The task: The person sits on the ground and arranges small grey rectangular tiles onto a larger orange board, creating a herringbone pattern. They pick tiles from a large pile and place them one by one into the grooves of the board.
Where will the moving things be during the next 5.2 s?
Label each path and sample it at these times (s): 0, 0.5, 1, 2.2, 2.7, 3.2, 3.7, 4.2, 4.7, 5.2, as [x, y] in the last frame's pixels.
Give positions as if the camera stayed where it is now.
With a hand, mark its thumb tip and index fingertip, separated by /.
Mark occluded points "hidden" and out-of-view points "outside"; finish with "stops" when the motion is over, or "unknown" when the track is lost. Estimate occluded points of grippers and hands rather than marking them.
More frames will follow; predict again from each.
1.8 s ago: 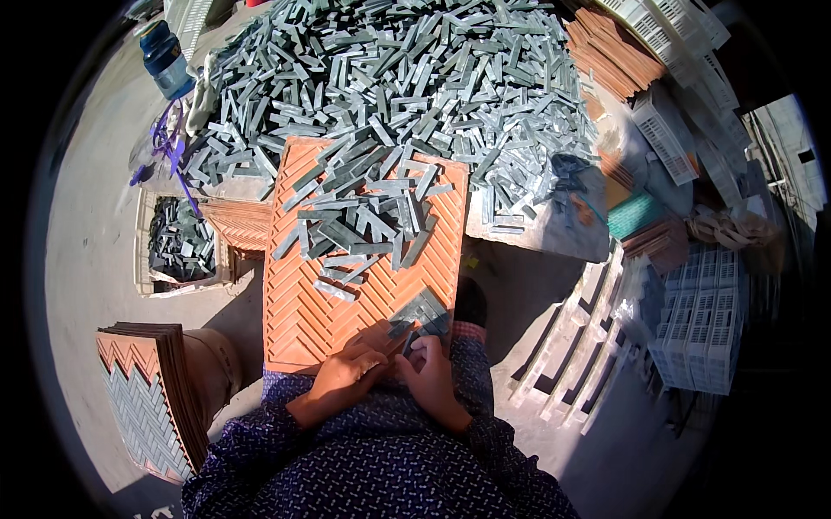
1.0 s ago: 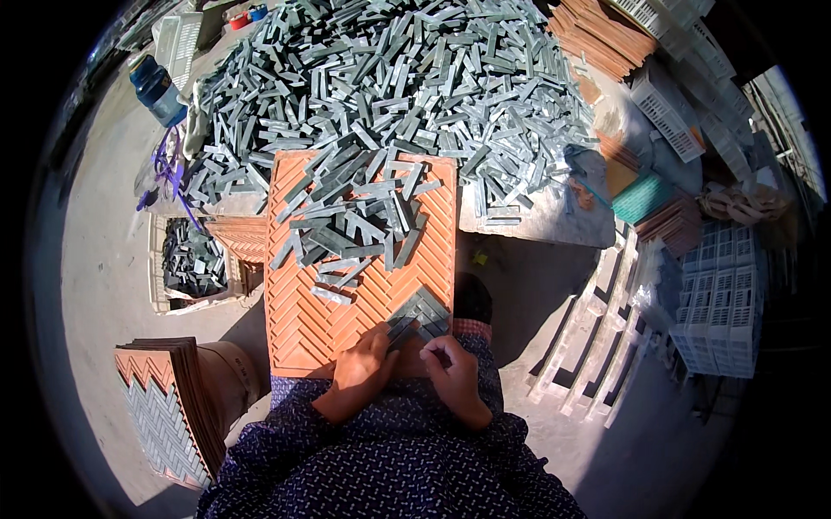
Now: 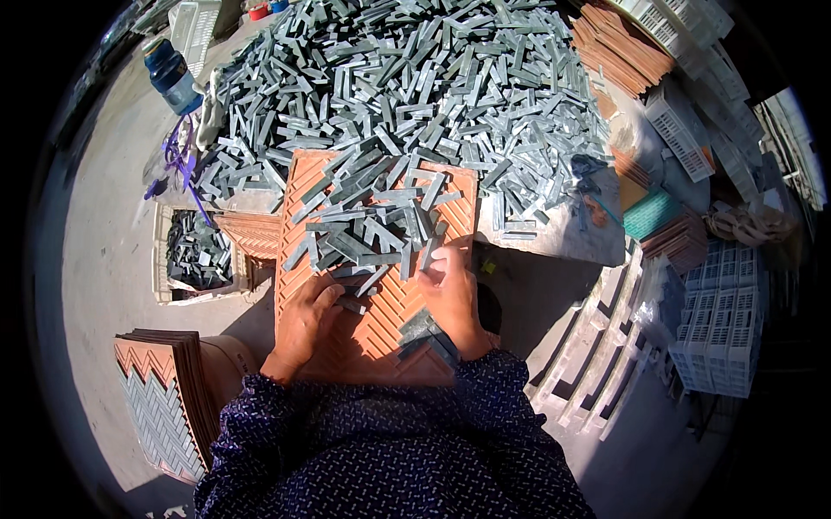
light grey tile: [345, 302] [346, 299] [388, 319] [411, 306] hidden hidden hidden hidden hidden hidden
grey rectangular tile: [426, 256] [464, 319] [458, 313] [468, 313] [448, 312] hidden hidden hidden hidden hidden
grey rectangular tile: hidden hidden hidden hidden hidden [367, 325] [343, 327] [331, 315] [319, 302] hidden
left hand: [335, 310]/[337, 292] [327, 305]/[330, 292] [370, 330]/[371, 323] [397, 324]/[398, 314] [411, 311]/[414, 300] [375, 329]/[375, 323] [356, 335]/[357, 333] [407, 321]/[404, 301] [332, 311]/[326, 306] [153, 269]/[162, 265]
right hand: [421, 275]/[436, 256] [458, 326]/[463, 312] [449, 317]/[456, 305] [466, 329]/[473, 321] [453, 328]/[459, 318] [417, 276]/[431, 263] [455, 320]/[458, 306] [449, 312]/[456, 306] [428, 314]/[434, 308] [441, 306]/[445, 303]

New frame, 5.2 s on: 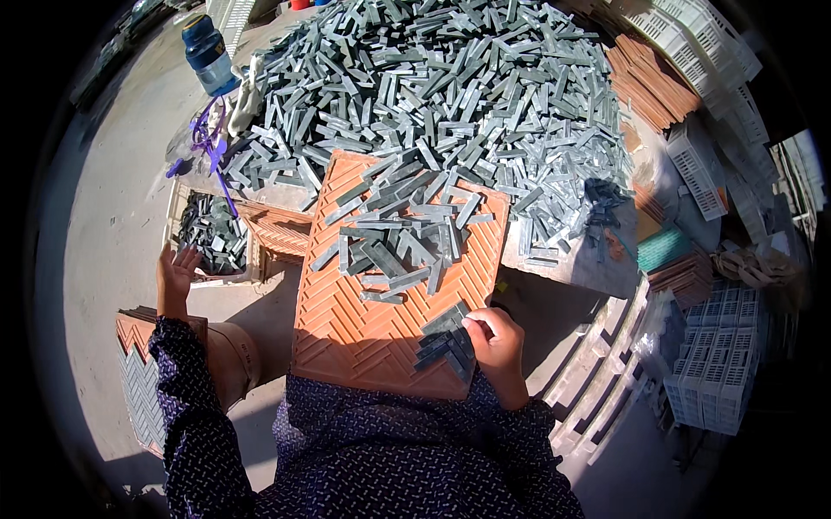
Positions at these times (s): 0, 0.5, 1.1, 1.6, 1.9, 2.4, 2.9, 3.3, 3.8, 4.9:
grey rectangular tile: hidden [465, 289] [472, 308] [465, 300] [469, 304] hidden hidden hidden hidden hidden
left hand: [172, 243]/[181, 241] [406, 293]/[405, 276] [415, 311]/[416, 303] [427, 317]/[431, 308] [436, 306]/[439, 298] [391, 328]/[390, 304] [405, 317]/[403, 296] [409, 311]/[407, 295] [405, 313]/[405, 298] [430, 308]/[428, 291]
right hand: [466, 322]/[471, 320] [468, 308]/[475, 296] [479, 315]/[480, 305] [470, 312]/[474, 301] [467, 310]/[473, 301] [470, 306]/[479, 299] [467, 307]/[479, 302] [467, 309]/[483, 300] [452, 271]/[468, 264] [475, 297]/[481, 290]

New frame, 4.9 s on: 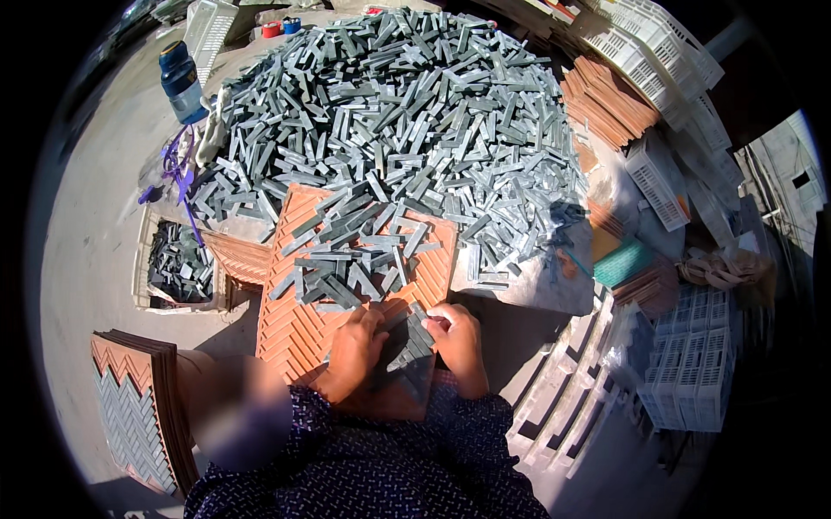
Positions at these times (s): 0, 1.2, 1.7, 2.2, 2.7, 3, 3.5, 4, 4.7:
grey rectangular tile: hidden [344, 345] [344, 345] [344, 345] [344, 345] [344, 345] [344, 345] [369, 333] hidden
grey rectangular tile: hidden hidden [338, 336] [362, 354] [230, 315] [149, 269] hidden hidden hidden
light grey tile: hidden [420, 274] [418, 278] [424, 339] [450, 353] [445, 355] [438, 342] [431, 337] [429, 329]
left hand: [382, 334]/[379, 318] [203, 277]/[198, 269] [351, 346]/[351, 345] [380, 373]/[381, 359] [232, 327]/[231, 323] [146, 272]/[140, 264] [119, 238]/[123, 236] [353, 347]/[349, 332] [381, 333]/[380, 322]
right hand: [426, 322]/[431, 314] [418, 291]/[422, 283] [401, 287]/[410, 279] [404, 353]/[404, 336] [434, 360]/[434, 349] [428, 362]/[429, 353] [423, 353]/[421, 342] [430, 345]/[421, 329] [432, 345]/[431, 333]

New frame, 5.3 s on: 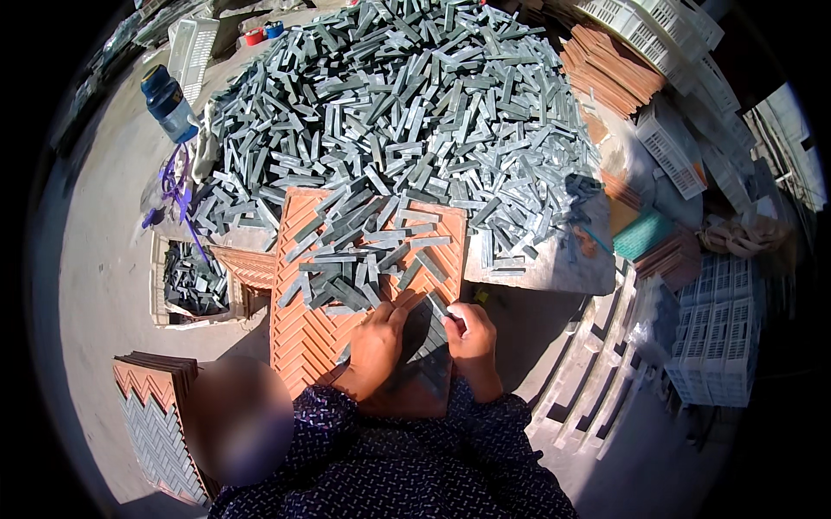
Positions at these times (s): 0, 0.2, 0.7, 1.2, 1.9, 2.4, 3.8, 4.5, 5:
dark grey tile: [430, 265] [430, 265] [430, 265] [441, 279] [437, 283] hidden hidden hidden hidden
grey rectangular tile: [419, 215] [419, 215] [419, 215] [419, 215] [419, 215] [419, 215] [419, 215] [418, 214] [449, 260]
left hand: [398, 323]/[403, 313] [402, 319]/[405, 312] [404, 313]/[407, 303] [402, 296]/[398, 284] [398, 319]/[398, 305] [401, 314]/[404, 297] [400, 303]/[398, 287] [402, 295]/[402, 287] [411, 295]/[407, 288]
right hand: [445, 318]/[451, 309] [448, 314]/[455, 306] [443, 304]/[448, 300] [444, 292]/[451, 283] [445, 294]/[448, 285] [451, 269]/[450, 258] [448, 279]/[451, 273] [422, 233]/[418, 220] [456, 271]/[462, 260]

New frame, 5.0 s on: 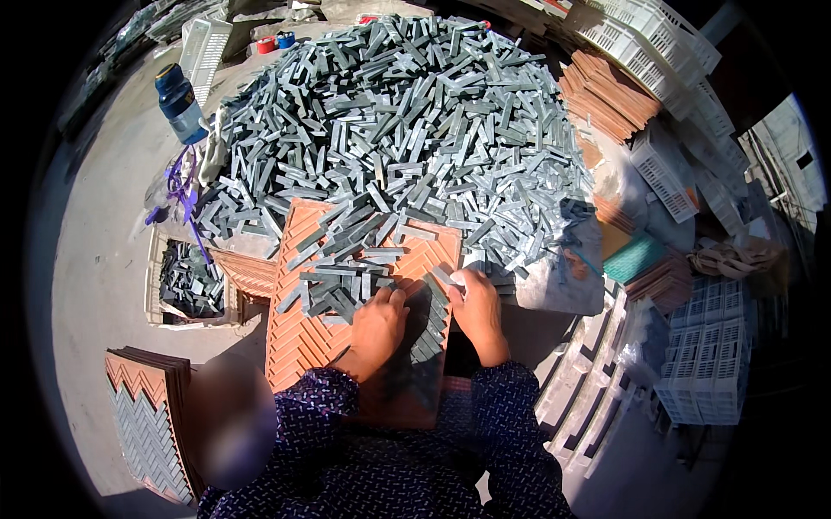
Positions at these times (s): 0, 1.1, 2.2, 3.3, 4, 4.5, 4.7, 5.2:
left hand: [406, 308]/[402, 302] [391, 330]/[395, 314] [375, 320]/[381, 301] [358, 375]/[363, 361] [357, 373]/[357, 366] [353, 374]/[355, 366] [360, 377]/[362, 369] [353, 374]/[355, 367]
right hand: [450, 287]/[456, 277] [445, 284]/[445, 275] [420, 290]/[416, 286] [405, 284]/[404, 271] [413, 279]/[407, 272] [399, 281]/[401, 275] [430, 244]/[431, 230] [428, 269]/[418, 256]

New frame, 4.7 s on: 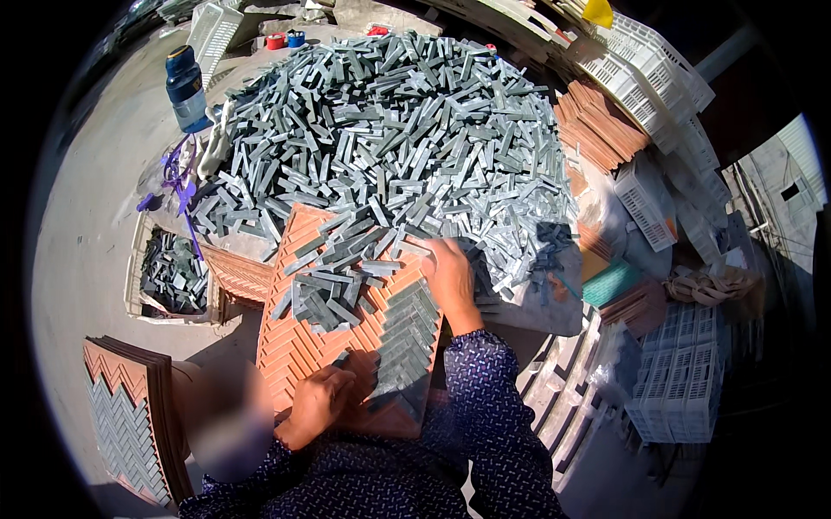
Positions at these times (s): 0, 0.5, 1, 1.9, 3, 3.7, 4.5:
grey rectangular tile: hidden hidden hidden hidden [442, 260] [424, 267] [436, 257]
right hand: [422, 261]/[424, 247] [419, 285]/[410, 272] [415, 285]/[406, 272] [410, 285]/[419, 280] [454, 256]/[453, 255] [436, 255]/[435, 251] [450, 252]/[448, 251]

